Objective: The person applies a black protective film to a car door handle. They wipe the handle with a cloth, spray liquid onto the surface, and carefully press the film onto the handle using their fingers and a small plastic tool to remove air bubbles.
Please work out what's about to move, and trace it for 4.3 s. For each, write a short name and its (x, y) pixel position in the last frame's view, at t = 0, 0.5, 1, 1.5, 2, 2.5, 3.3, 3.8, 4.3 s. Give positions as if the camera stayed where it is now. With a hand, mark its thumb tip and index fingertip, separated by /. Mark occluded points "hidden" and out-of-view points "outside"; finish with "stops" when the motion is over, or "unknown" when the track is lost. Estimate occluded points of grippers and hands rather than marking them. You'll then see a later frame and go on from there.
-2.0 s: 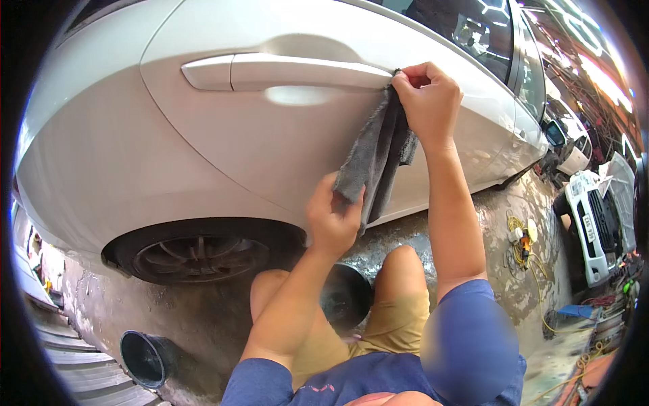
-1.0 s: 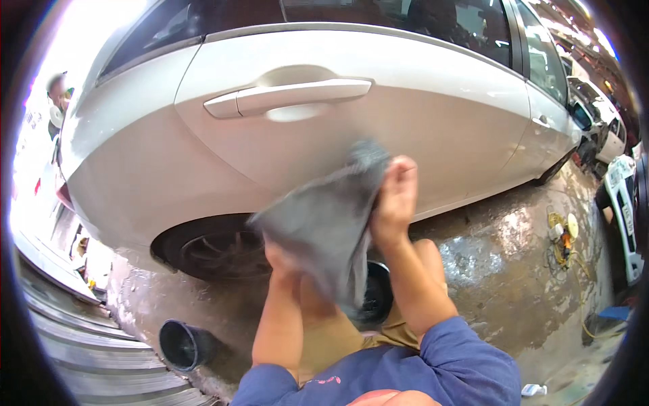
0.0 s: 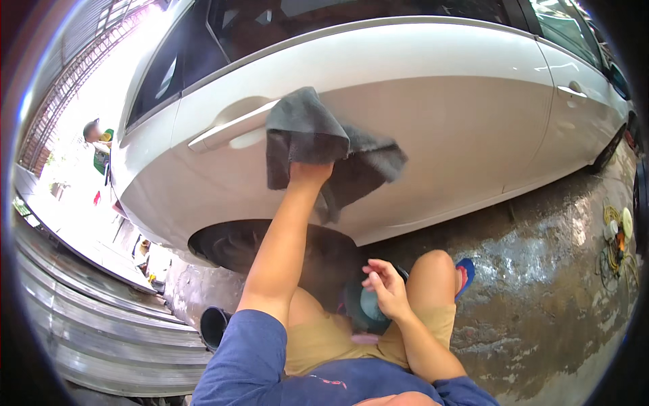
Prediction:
gray microfiber cloth: (324, 147) (328, 158) (331, 161) (270, 292) (280, 305) (288, 332) (279, 327) (282, 336) (274, 317)
small flat black pad tool: hidden hidden hidden hidden hidden hidden (390, 308) (389, 293) (377, 282)
left hand: (340, 149)/(327, 119) (348, 139)/(323, 113) (297, 162)/(280, 146) (249, 260)/(243, 256) (283, 283)/(281, 267) (281, 329)/(267, 314) (260, 317)/(252, 309) (260, 307)/(250, 304) (374, 295)/(374, 285)
right hand: (371, 276)/(369, 264) (379, 274)/(382, 260) (378, 285)/(384, 268) (376, 287)/(379, 277) (370, 290)/(373, 284) (413, 258)/(412, 257) (393, 312)/(396, 300) (391, 304)/(393, 279) (384, 296)/(381, 270)

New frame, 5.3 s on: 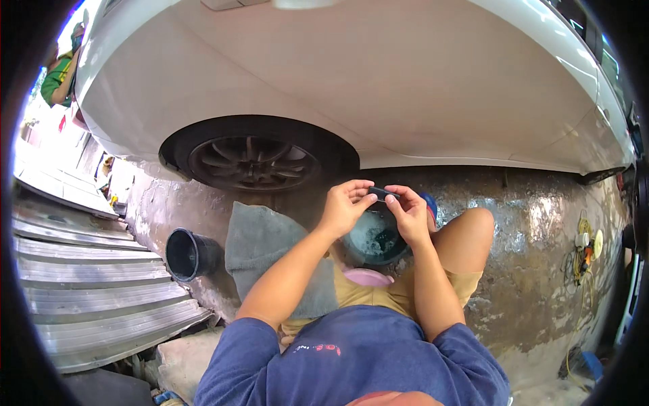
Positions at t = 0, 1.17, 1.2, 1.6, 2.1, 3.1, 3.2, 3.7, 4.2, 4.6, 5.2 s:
small flat black pad tool: (379, 193) (384, 183) (383, 183) (382, 185) (382, 189) (378, 190) (386, 194) (383, 200) (391, 198) (384, 194) (356, 193)
left hand: (375, 198)/(373, 185) (374, 195)/(371, 190) (373, 195)/(372, 190) (376, 197)/(373, 192) (370, 187)/(373, 186) (367, 192)/(370, 182) (369, 193)/(372, 186) (368, 196)/(371, 190) (377, 204)/(376, 197) (369, 193)/(373, 190) (348, 187)/(350, 187)
right hand: (388, 197)/(387, 190) (387, 191)/(387, 183) (386, 192)/(386, 183) (386, 192)/(386, 187) (380, 202)/(378, 194) (384, 194)/(387, 177) (384, 201)/(390, 179) (377, 211)/(381, 192) (384, 201)/(387, 195) (387, 206)/(383, 197) (359, 221)/(356, 192)

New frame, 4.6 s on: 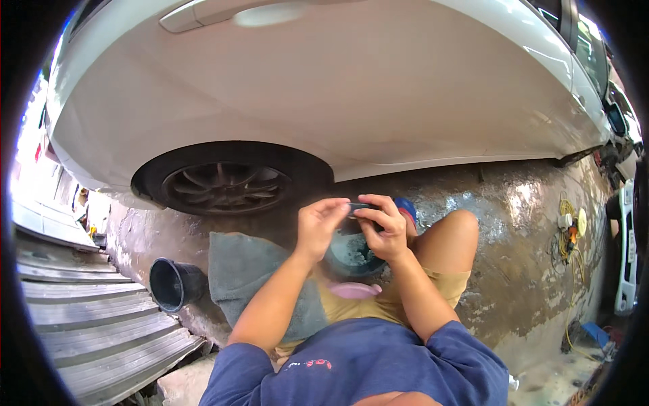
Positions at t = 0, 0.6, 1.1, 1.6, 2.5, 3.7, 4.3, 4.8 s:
gray microfiber cloth: (249, 274) (249, 274) (249, 274) (249, 274) (249, 274) (265, 75) (247, 131) (224, 262)
small flat black pad tool: (360, 207) (331, 208) (343, 213) (347, 216) (337, 221) (327, 210) (333, 215) hidden
left hand: (345, 208)/(348, 204) (323, 203)/(325, 202) (331, 210)/(329, 210) (335, 283)/(332, 277) (292, 255)/(295, 239) (297, 101)/(279, 93) (269, 156)/(274, 131) (233, 238)/(209, 229)
right hand: (364, 219)/(359, 212) (338, 236)/(332, 208) (337, 221)/(342, 211) (343, 224)/(346, 216) (334, 225)/(339, 219) (320, 214)/(326, 208) (326, 220)/(332, 213) (349, 232)/(351, 224)

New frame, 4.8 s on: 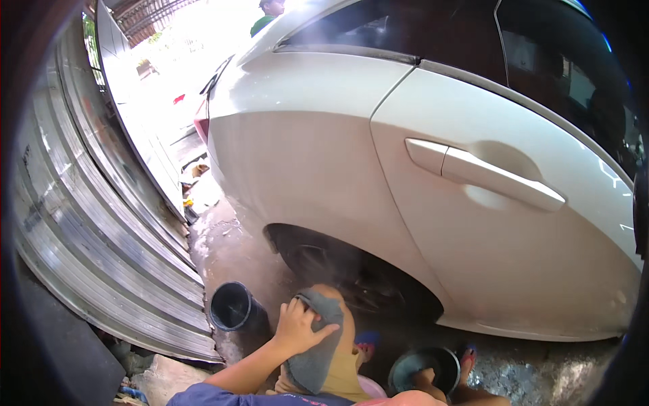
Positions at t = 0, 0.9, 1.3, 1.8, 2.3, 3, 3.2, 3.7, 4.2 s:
gray microfiber cloth: (317, 340) (331, 307) stops
small flat black pad tool: hidden hidden hidden hidden (445, 335) (433, 331) (427, 331) (443, 334) (448, 318)
left hand: (337, 327)/(322, 308) (517, 207)/(514, 186) (522, 222)/(513, 183) (525, 251)/(536, 206) (433, 332)/(434, 322) (423, 331)/(421, 328) (421, 333)/(419, 331) (436, 329)/(434, 326) (433, 310)/(435, 306)
right hand: (417, 362)/(423, 356) (414, 352)/(420, 347) (414, 353)/(419, 348) (424, 359)/(429, 354) (436, 340)/(446, 328) (428, 336)/(431, 333) (422, 338)/(427, 334) (440, 331)/(441, 330) (442, 318)/(445, 315)

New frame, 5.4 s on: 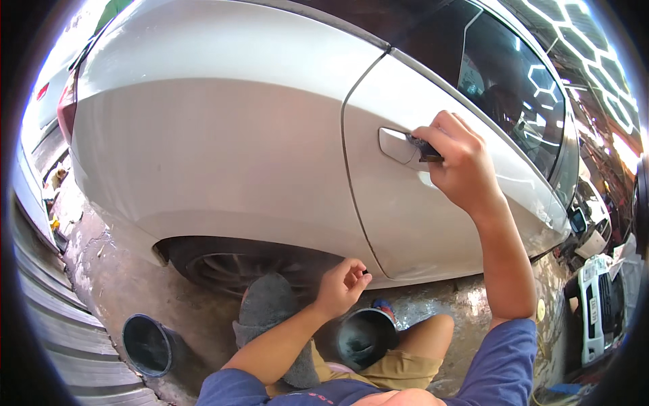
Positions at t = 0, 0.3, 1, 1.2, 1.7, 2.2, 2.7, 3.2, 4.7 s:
gray microfiber cloth: (272, 320) (272, 320) (272, 320) (272, 320) (272, 320) (272, 320) (272, 320) (272, 320) (291, 338)
small flat black pad tool: (426, 149) (415, 146) (397, 147) (406, 146) (412, 139) (413, 140) (402, 142) (412, 146) (462, 226)
left hand: (371, 279)/(364, 271) (371, 276)/(364, 270) (365, 273)/(359, 269) (366, 271)/(359, 267) (367, 271)/(361, 267) (367, 271)/(360, 265) (366, 269)/(360, 267) (364, 268)/(358, 266) (310, 315)/(298, 300)
right hand: (438, 156)/(421, 136) (430, 154)/(412, 133) (413, 151)/(403, 144) (427, 154)/(407, 132) (429, 150)/(410, 128) (426, 148)/(405, 127) (414, 142)/(403, 132) (419, 146)/(412, 137) (457, 226)/(460, 208)

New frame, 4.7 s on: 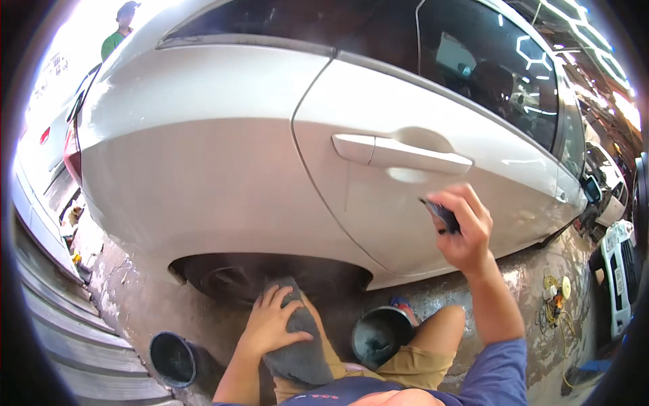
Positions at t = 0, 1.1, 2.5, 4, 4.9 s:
gray microfiber cloth: (296, 340) (351, 316) (354, 353) stops
small flat black pad tool: (442, 215) (422, 306) (378, 319) (409, 145) (393, 156)
white rear car door with handle: (444, 188) (444, 188) (444, 188) (446, 207) (442, 209)
left hand: (313, 318)/(300, 304) (310, 296)/(293, 278) (369, 317)/(367, 316) (423, 200)/(423, 175) (433, 221)/(428, 184)
right hand: (440, 216)/(435, 198) (420, 300)/(420, 296) (375, 318)/(374, 314) (425, 148)/(399, 125) (407, 168)/(385, 137)

